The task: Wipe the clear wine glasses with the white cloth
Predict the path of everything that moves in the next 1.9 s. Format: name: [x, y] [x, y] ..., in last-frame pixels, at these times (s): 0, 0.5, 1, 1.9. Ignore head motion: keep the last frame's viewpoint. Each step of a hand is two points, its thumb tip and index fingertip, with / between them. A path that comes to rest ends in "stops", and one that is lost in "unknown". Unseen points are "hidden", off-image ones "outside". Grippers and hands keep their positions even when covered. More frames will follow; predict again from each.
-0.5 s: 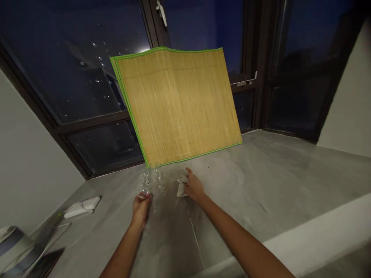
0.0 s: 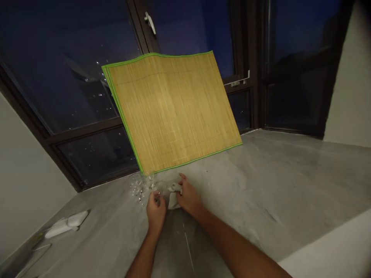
white cloth: [174, 196] [167, 186] [166, 193] [166, 190]
left hand: [162, 197]/[161, 193] [158, 198]/[159, 191] [161, 201]/[165, 193] [162, 191]/[161, 186]
right hand: [180, 193]/[179, 174] [173, 191]/[173, 173] [172, 188]/[167, 175] [166, 190]/[172, 178]

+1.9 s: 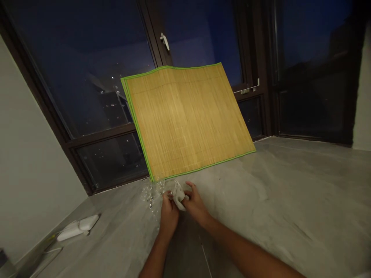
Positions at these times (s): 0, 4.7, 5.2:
white cloth: [179, 195] [190, 192] [189, 192]
clear wine glass: [173, 196] [180, 200] [180, 199]
right hand: [180, 196]/[185, 183] [191, 200]/[190, 181] [190, 202]/[188, 182]

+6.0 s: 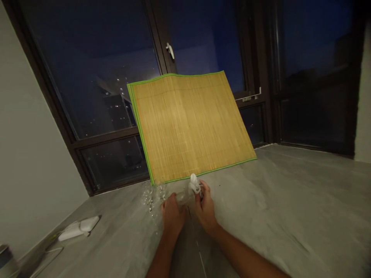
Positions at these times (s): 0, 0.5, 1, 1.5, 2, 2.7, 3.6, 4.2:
white cloth: [195, 185] [190, 190] [187, 198] [186, 200] [192, 198] [200, 192] [207, 190] [207, 191]
clear wine glass: [183, 198] [185, 201] [182, 200] [182, 201] [188, 200] [195, 187] [201, 187] [201, 188]
left hand: [181, 206]/[177, 193] [185, 213]/[187, 200] [178, 199]/[176, 195] [178, 197]/[177, 195] [182, 200]/[187, 196] [163, 201]/[163, 206] [166, 203]/[162, 201] [169, 204]/[165, 199]
right hand: [197, 192]/[199, 180] [193, 191]/[192, 183] [185, 205]/[188, 188] [185, 206]/[186, 187] [188, 205]/[192, 190] [198, 197]/[202, 185] [208, 196]/[213, 182] [209, 196]/[210, 186]

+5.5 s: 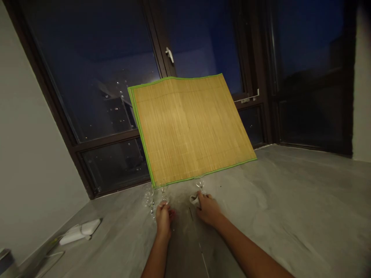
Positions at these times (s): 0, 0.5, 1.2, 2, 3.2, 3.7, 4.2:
white cloth: [195, 200] [197, 204] [190, 206] [193, 203] [185, 207] [185, 206] [187, 199]
clear wine glass: [164, 202] [166, 201] [178, 204] [182, 205] [178, 206] [181, 206] [182, 202]
left hand: [169, 205]/[166, 203] [170, 204]/[169, 203] [172, 209]/[173, 201] [173, 211]/[176, 202] [172, 216]/[175, 206] [178, 214]/[181, 209] [178, 210]/[181, 206]
right hand: [200, 209]/[198, 194] [202, 204]/[204, 186] [190, 209]/[188, 190] [193, 204]/[194, 186] [185, 221]/[185, 189] [186, 214]/[184, 190] [188, 203]/[189, 186]

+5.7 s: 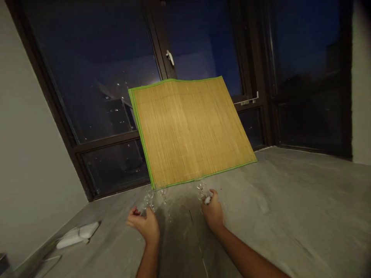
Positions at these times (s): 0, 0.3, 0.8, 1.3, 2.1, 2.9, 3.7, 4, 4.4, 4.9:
white cloth: [208, 200] [208, 197] [209, 196] [213, 196] [188, 207] [186, 208] [185, 205] [187, 210] [185, 229] [186, 213]
clear wine glass: [150, 205] [150, 205] [147, 207] [148, 205] [178, 208] [180, 208] [177, 207] [168, 206] [175, 204] [187, 199]
left hand: [148, 207]/[137, 207] [148, 208]/[135, 210] [151, 210]/[140, 209] [155, 207]/[149, 205] [185, 216]/[186, 208] [176, 215]/[175, 201] [178, 213]/[175, 201] [175, 202]/[170, 200] [185, 206]/[182, 203] [166, 203]/[166, 204]
right hand: [206, 202]/[211, 191] [206, 197]/[210, 189] [207, 197]/[210, 189] [210, 197]/[218, 186] [192, 213]/[188, 194] [186, 217]/[186, 191] [189, 208]/[188, 192] [189, 213]/[188, 194] [185, 220]/[187, 196] [187, 206]/[192, 195]

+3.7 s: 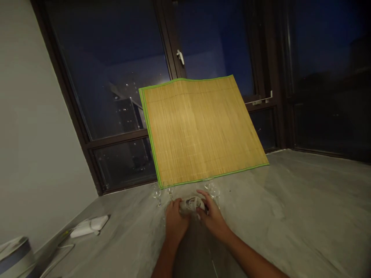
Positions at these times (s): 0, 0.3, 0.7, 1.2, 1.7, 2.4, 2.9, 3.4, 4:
white cloth: [194, 205] [196, 210] [193, 229] [193, 213] [197, 219] [197, 219] [197, 218] [196, 218] [191, 225]
clear wine glass: [186, 206] [176, 204] [184, 203] [196, 199] [198, 195] [200, 192] stops
clear wine glass: [157, 196] [157, 196] [157, 196] [157, 196] [157, 196] [155, 203] [172, 202] [173, 203] [172, 205]
left hand: [186, 212]/[183, 200] [183, 201]/[178, 199] [193, 205]/[190, 202] [174, 201]/[173, 202] [157, 206]/[153, 203] [160, 203]/[157, 202] [174, 204]/[173, 210] [172, 207]/[172, 209] [166, 216]/[168, 209]
right hand: [198, 208]/[197, 191] [198, 213]/[196, 194] [193, 220]/[196, 196] [195, 205]/[200, 195] [202, 215]/[199, 207] [202, 213]/[199, 204] [200, 212]/[198, 202] [201, 214]/[196, 200] [196, 232]/[189, 206]

